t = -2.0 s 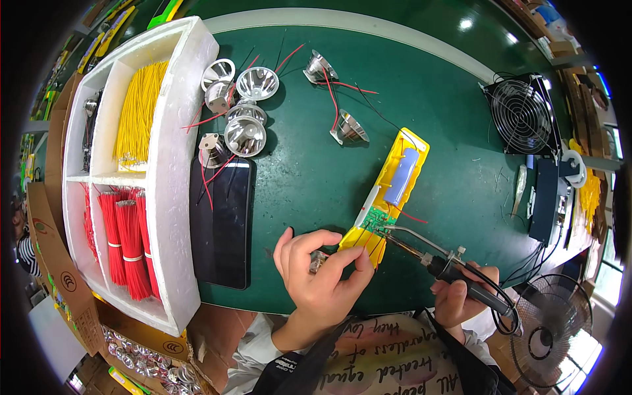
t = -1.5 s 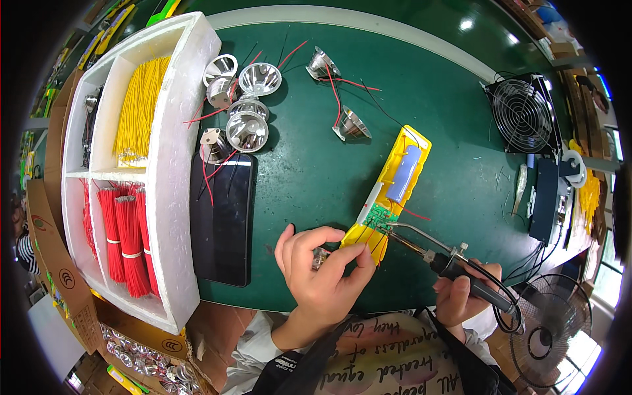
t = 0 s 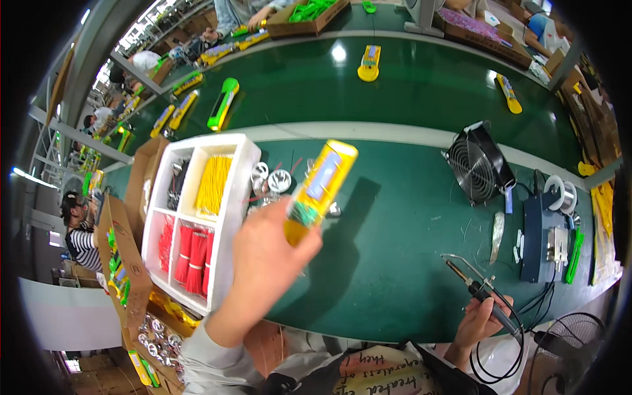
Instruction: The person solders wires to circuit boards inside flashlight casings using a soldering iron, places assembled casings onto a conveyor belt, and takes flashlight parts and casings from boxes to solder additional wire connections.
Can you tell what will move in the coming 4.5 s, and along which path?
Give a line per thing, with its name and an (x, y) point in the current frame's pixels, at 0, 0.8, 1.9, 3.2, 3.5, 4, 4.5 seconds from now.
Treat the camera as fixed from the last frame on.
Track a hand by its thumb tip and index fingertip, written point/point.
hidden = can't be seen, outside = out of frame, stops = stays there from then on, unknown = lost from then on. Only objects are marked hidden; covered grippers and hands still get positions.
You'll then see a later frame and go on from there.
black soldering iron: (482, 293) (496, 283) (505, 310) (481, 306) (482, 308) (427, 340) (419, 322)
yellow flashlight casing with battery: (319, 190) (308, 73) stops
yellow flashlight casing with battery: (369, 62) (366, 57) (378, 262) stops
left hand: (315, 227)/(296, 208) (372, 66)/(354, 65) (312, 207)/(303, 207) (353, 297)/(353, 293) (355, 296)/(353, 291) (361, 292)/(355, 291) (363, 290)/(357, 289)
right hand: (491, 299)/(492, 295) (499, 283)/(496, 285) (514, 319)/(511, 316) (489, 307)/(490, 306) (492, 310)/(489, 307) (424, 352)/(448, 339) (414, 331)/(434, 325)

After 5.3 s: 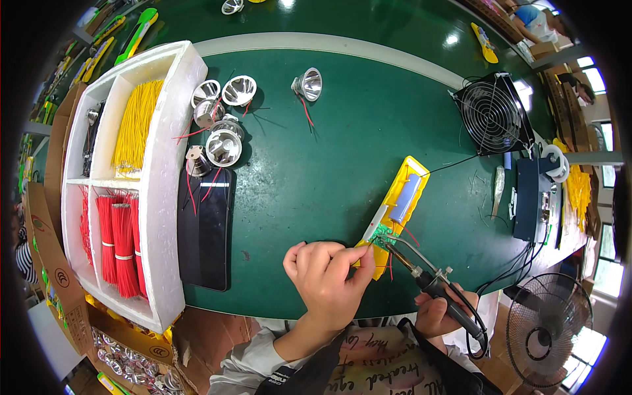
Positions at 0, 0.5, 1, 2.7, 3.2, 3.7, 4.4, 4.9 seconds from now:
black soldering iron: (434, 287) (440, 290) (435, 287) (467, 284) (475, 276) (480, 272) (446, 297) (443, 293)
left hand: (363, 250)/(360, 252) (364, 250)/(361, 251) (359, 247)/(355, 249) (358, 248)/(357, 247) (357, 256)/(354, 253) (356, 287)/(359, 282) (365, 265)/(363, 262) (366, 266)/(364, 265)
right hand: (437, 302)/(451, 287) (442, 306)/(457, 292) (437, 297)/(427, 294) (468, 291)/(477, 285) (481, 279)/(486, 279) (492, 278)/(490, 273) (452, 311)/(463, 295) (448, 305)/(459, 292)

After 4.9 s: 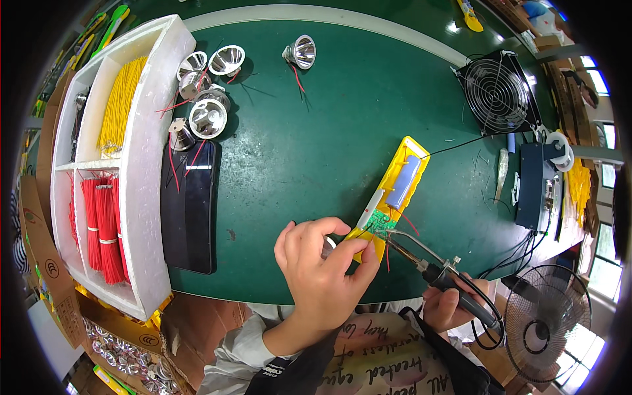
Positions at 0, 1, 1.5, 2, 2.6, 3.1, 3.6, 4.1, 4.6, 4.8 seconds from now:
black soldering iron: (444, 279) (456, 284) (455, 288) (485, 261) (484, 247) (497, 260) (508, 264) (500, 249) (495, 257) (493, 253)
yellow flashlight casing with battery: (390, 197) (390, 197) (390, 201) (383, 185) outside outside stops
yellow flashlight casing with battery: (469, 14) (469, 14) (469, 14) (469, 14) (469, 14) (451, 2) outside (386, 169) stops
silver reflector with wires: (328, 246) (328, 247) (308, 249) (289, 250) (283, 65) outside stops
silver reflector with wires: (300, 52) (300, 52) (300, 52) (300, 52) (300, 52) (300, 52) (300, 52) (300, 52) (294, 59) (297, 105)
left hand: (362, 248)/(361, 246) (364, 248)/(361, 245) (360, 245)/(358, 242) (377, 228)/(356, 200) outside (461, 20)/(443, 9) (415, 20)/(406, 11) (337, 203)/(331, 191) (287, 92)/(295, 89) (294, 145)/(297, 139)
right hand: (450, 293)/(461, 279) (463, 298)/(470, 284) (462, 303)/(471, 288) (495, 273)/(494, 263) (489, 252)/(488, 251) (502, 266)/(494, 264) (514, 271)/(510, 268) (509, 258)/(504, 253) (505, 265)/(500, 260) (501, 259)/(499, 256)

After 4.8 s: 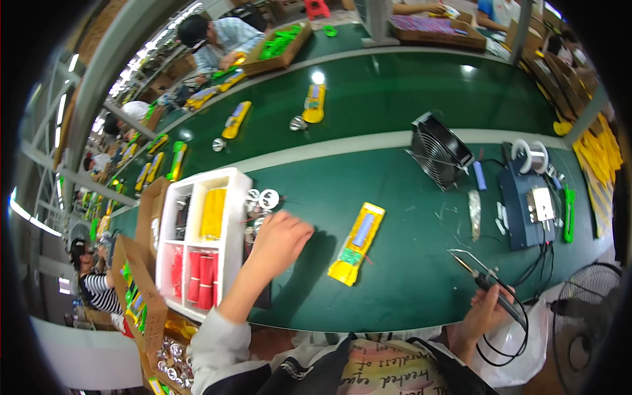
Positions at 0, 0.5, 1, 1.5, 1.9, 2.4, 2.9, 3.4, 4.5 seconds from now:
black soldering iron: (487, 283) (477, 280) (440, 299) (408, 288) (405, 288) (408, 289) (422, 290) (466, 276) (432, 296)
silver reflector with wires: (306, 216) (319, 292) (328, 291) (333, 288) (335, 288) (335, 289) (336, 288) (339, 291) hidden
left hand: (308, 237)/(309, 234) (334, 280)/(331, 278) (342, 280)/(339, 279) (347, 278)/(343, 279) (349, 277)/(344, 279) (348, 277)/(343, 279) (347, 277)/(343, 277) (350, 280)/(347, 278) (356, 289)/(350, 286)
right hand: (496, 286)/(496, 285) (486, 281)/(488, 280) (448, 304)/(456, 297) (409, 291)/(423, 287) (406, 291)/(422, 287) (406, 295)/(423, 288) (420, 296)/(441, 290) (472, 276)/(476, 277) (435, 299)/(449, 293)

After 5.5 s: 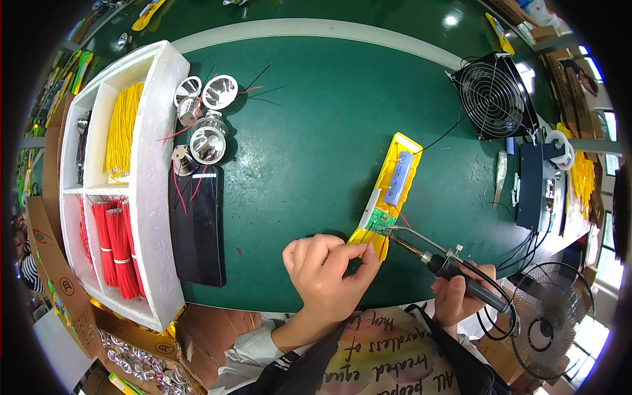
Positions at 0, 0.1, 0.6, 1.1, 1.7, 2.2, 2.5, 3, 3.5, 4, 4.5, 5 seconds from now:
black soldering iron: (449, 271) (449, 271) (467, 270) (483, 272) hidden hidden hidden (418, 112) (358, 63) (378, 66) (379, 73) (379, 73)
yellow flashlight casing with battery: (388, 196) (388, 196) (388, 196) (388, 203) outside outside stops
silver reflector with wires: hidden hidden hidden hidden (309, 14) outside stops
yellow flashlight casing with battery: hidden hidden hidden hidden outside outside outside (102, 383) (191, 372) (335, 277) (380, 209) (355, 257)
green flashlight cover with solar panel: hidden hidden hidden hidden hidden hidden hidden hidden (184, 289) (347, 254) (386, 205) (370, 250)
silver reflector with wires: hidden hidden hidden hidden hidden hidden hidden hidden (82, 313) (281, 213) (378, 117) (327, 193)
left hand: (363, 247)/(359, 250) (364, 247)/(360, 250) (360, 245)/(359, 240) (379, 245)/(357, 226) outside (91, 293)/(54, 206) (124, 390)/(113, 388) (117, 390)/(106, 394) (165, 326)/(172, 331) (340, 268)/(357, 270) (359, 251)/(321, 186) (316, 209)/(360, 181)
right hand: (456, 277)/(465, 266) (456, 277)/(465, 266) (477, 279)/(480, 267) (495, 280)/(493, 269) (518, 210)/(508, 208) (527, 161)/(517, 154) unknown

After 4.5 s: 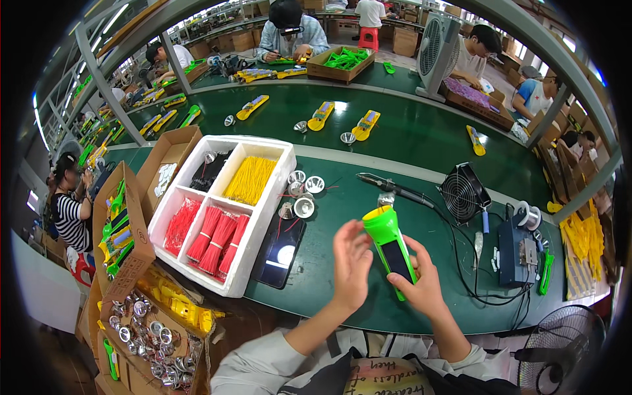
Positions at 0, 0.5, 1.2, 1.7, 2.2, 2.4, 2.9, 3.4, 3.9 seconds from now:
yellow flashlight casing with battery: (387, 252) (371, 279) (381, 291) (383, 292) (389, 293) (391, 291) (392, 280) (365, 282) (358, 281)
green flashlight cover with solar panel: (391, 253) (381, 280) (391, 285) (393, 284) (398, 281) (401, 280) (405, 277) (393, 290) (376, 290)
silver reflector with wires: (385, 200) (362, 234) (366, 236) (373, 235) (377, 234) (379, 235) (378, 232) (388, 238) (390, 244)
left hand: (373, 250)/(360, 222) (353, 254)/(380, 247) (361, 255)/(389, 252) (367, 248)/(392, 251) (369, 248)/(394, 251) (373, 250)/(397, 254) (373, 249)/(399, 249) (394, 245)/(388, 253) (369, 270)/(367, 265)
right hand: (389, 279)/(402, 238) (367, 259)/(376, 232) (359, 251)/(379, 249) (368, 243)/(388, 247) (372, 239)/(389, 243) (374, 241)/(393, 245) (383, 235)/(402, 240) (400, 238)/(404, 237) (412, 266)/(408, 251)

